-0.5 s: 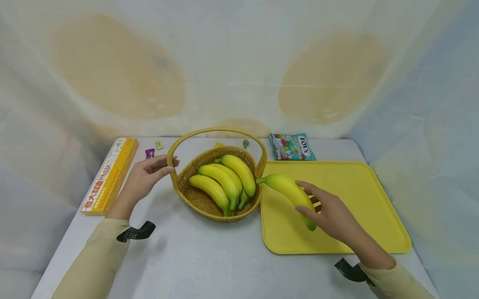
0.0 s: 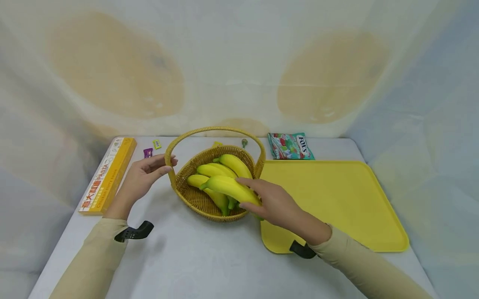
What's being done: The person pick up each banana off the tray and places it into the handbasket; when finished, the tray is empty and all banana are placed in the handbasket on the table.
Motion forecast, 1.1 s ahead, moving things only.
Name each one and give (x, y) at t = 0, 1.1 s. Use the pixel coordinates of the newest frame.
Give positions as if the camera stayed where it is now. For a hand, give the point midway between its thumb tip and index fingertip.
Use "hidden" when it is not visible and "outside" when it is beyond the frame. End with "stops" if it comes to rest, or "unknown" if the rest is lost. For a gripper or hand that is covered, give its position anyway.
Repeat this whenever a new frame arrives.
yellow banana: (233, 188) (201, 199)
right hand: (241, 193) (211, 204)

